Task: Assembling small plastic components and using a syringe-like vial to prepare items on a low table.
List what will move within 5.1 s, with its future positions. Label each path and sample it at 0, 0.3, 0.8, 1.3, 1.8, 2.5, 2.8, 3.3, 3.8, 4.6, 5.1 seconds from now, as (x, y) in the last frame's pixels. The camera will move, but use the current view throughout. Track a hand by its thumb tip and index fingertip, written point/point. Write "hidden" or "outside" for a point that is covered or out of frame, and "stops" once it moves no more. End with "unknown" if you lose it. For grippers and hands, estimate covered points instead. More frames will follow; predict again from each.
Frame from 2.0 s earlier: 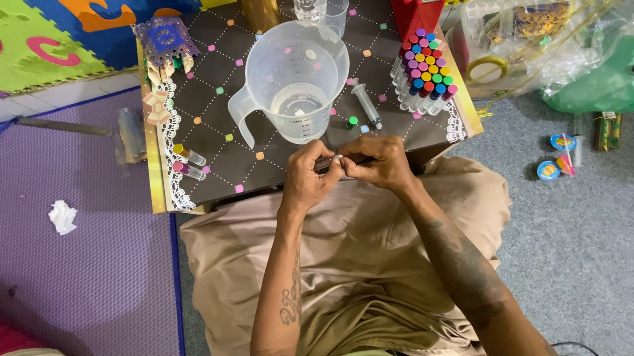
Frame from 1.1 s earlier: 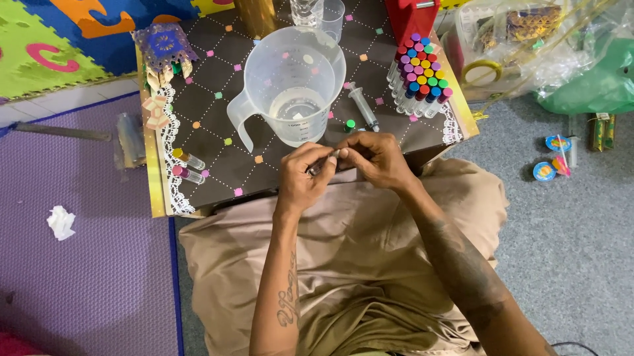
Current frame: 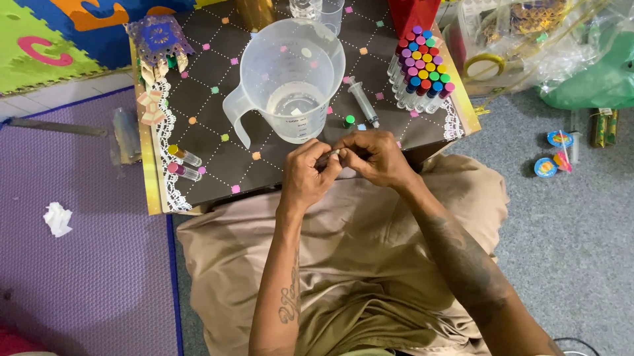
left hand: (335, 155)/(332, 161) (335, 156)/(331, 161) (334, 155)/(331, 162) (332, 161)/(330, 154) (334, 160)/(331, 154) (334, 159)/(328, 154) (335, 159)/(327, 157) (336, 157)/(329, 156) (334, 152)/(333, 149) (337, 154)/(334, 153) (343, 158)/(334, 160)
right hand: (339, 148)/(335, 152) (337, 149)/(335, 153) (338, 147)/(334, 148) (333, 154)/(330, 147) (332, 155)/(334, 150) (335, 153)/(336, 151) (334, 152)/(335, 150) (337, 150)/(342, 153) (341, 150)/(337, 139) (336, 150)/(335, 146) (337, 153)/(338, 150)

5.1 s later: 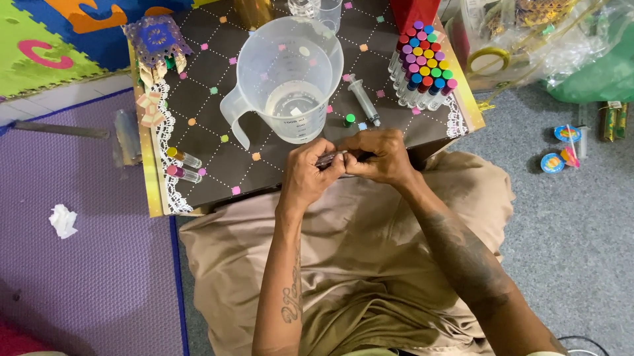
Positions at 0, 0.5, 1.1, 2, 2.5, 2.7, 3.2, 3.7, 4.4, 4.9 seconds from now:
left hand: (343, 157)/(334, 160) (337, 156)/(333, 157) (333, 147)/(333, 149) (336, 154)/(332, 154) (331, 148)/(332, 151) (337, 152)/(331, 147) (336, 149)/(331, 151) (337, 150)/(332, 152) (343, 157)/(328, 143) (336, 151)/(329, 143)
right hand: (337, 153)/(337, 149) (336, 152)/(336, 150) (335, 147)/(333, 144) (336, 149)/(333, 150) (337, 150)/(334, 145) (339, 145)/(335, 140) (339, 149)/(335, 147) (338, 149)/(333, 148) (343, 143)/(337, 136) (338, 146)/(336, 137)

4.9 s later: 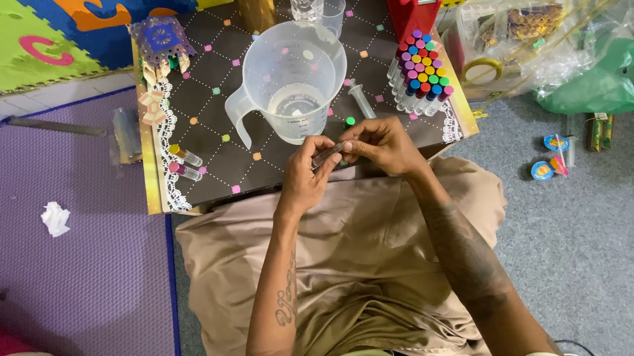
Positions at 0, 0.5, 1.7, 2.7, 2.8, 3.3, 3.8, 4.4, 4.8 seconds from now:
small white roller-ball plug: (341, 146) (341, 148) (346, 142) (344, 144) (342, 144) (345, 142) (342, 144) (351, 127) (345, 140)
left hand: (339, 153)/(332, 146) (340, 153)/(333, 148) (338, 150)/(335, 144) (344, 155)/(331, 135) (341, 152)/(334, 142) (337, 151)/(333, 141) (338, 150)/(334, 145) (333, 151)/(329, 139) (315, 155)/(329, 151)
right hand: (342, 148)/(339, 140) (342, 147)/(337, 144) (340, 152)/(338, 140) (342, 146)/(339, 138) (340, 146)/(338, 140) (342, 148)/(337, 133) (342, 145)/(339, 141) (351, 130)/(348, 122) (346, 145)/(343, 135)

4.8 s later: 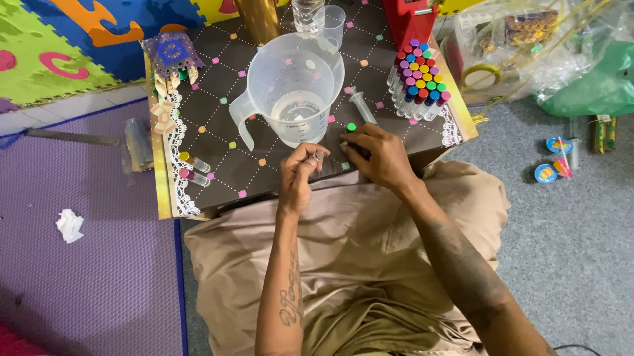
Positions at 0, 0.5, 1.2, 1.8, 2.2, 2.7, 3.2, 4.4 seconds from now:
small clear glass vial: (317, 158) (315, 159) (312, 156) (312, 158) (319, 151) (318, 152) (298, 156) (296, 156)
small white roller-ball plug: (344, 144) (355, 170) (337, 152) stops
left hand: (315, 159)/(329, 155) (317, 157)/(328, 153) (315, 159)/(326, 153) (317, 162)/(324, 150) (327, 154)/(321, 138) (325, 156)/(320, 140) (305, 165)/(293, 142) (302, 164)/(287, 141)
right hand: (346, 150)/(342, 140) (348, 153)/(346, 143) (372, 130)/(365, 120) (357, 116)/(350, 110) (359, 126)/(349, 124) (359, 120)/(352, 107) (357, 116)/(359, 103) (354, 132)/(356, 116)

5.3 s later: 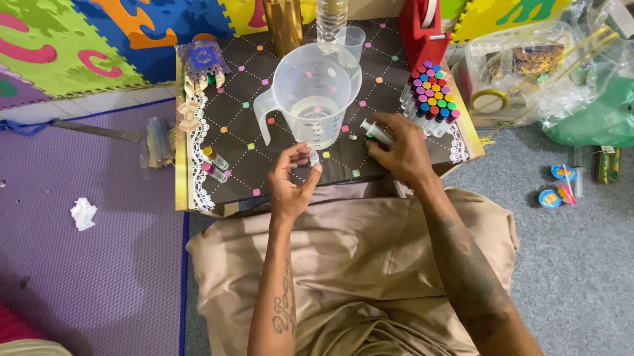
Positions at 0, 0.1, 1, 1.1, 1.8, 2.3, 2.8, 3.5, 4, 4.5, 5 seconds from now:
clear plastic syringe: (378, 134) (379, 132) (375, 151) (374, 150) (375, 80) (314, 56) (309, 80) (310, 84) (311, 83) stops
left hand: (320, 166)/(305, 145) (319, 166)/(305, 145) (318, 164)/(303, 144) (318, 164)/(303, 144) (297, 118)/(287, 109) (322, 82)/(307, 56) (323, 90)/(310, 81) (306, 97)/(303, 93) (299, 97)/(299, 94) (301, 97)/(303, 94) (302, 98)/(305, 97)
right hand: (368, 147)/(370, 118) (372, 142)/(373, 114) (374, 160)/(379, 149) (372, 159)/(377, 147) (375, 92)/(368, 89) (311, 65)/(313, 34) (306, 55)/(312, 50) (312, 75)/(309, 75) (316, 82)/(311, 75) stops

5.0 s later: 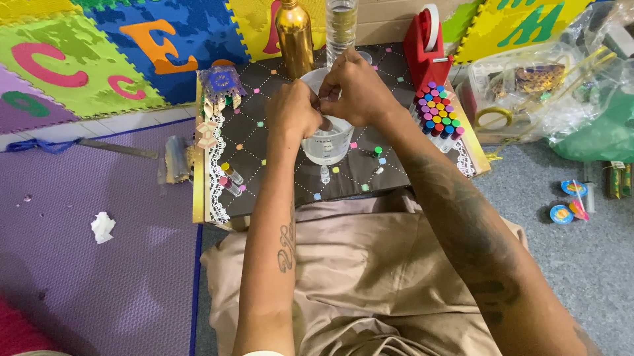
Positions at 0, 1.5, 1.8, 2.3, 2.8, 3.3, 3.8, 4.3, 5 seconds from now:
small clear glass vial: (325, 175) (325, 175) (325, 175) (325, 175) (325, 175) (325, 175) (325, 175) (297, 160) (316, 100)
clear plastic syringe: (323, 102) (321, 106) (320, 106) (318, 99) (323, 104) (322, 107) (346, 75) (343, 64) (348, 52)
left hand: (312, 118)/(315, 116) (319, 124)/(314, 115) (323, 128)/(314, 116) (325, 115)/(317, 109) (301, 86)/(315, 80) (299, 85)/(316, 77) (337, 172)/(309, 166) (305, 160)/(304, 163) (319, 108)/(312, 94)
right hand: (326, 103)/(322, 100) (326, 103)/(323, 101) (326, 103)/(323, 100) (317, 95)/(321, 92) (322, 113)/(326, 110) (318, 112)/(320, 104) (346, 44)/(333, 51) (370, 18)/(329, 33) (378, 6)/(350, 36)

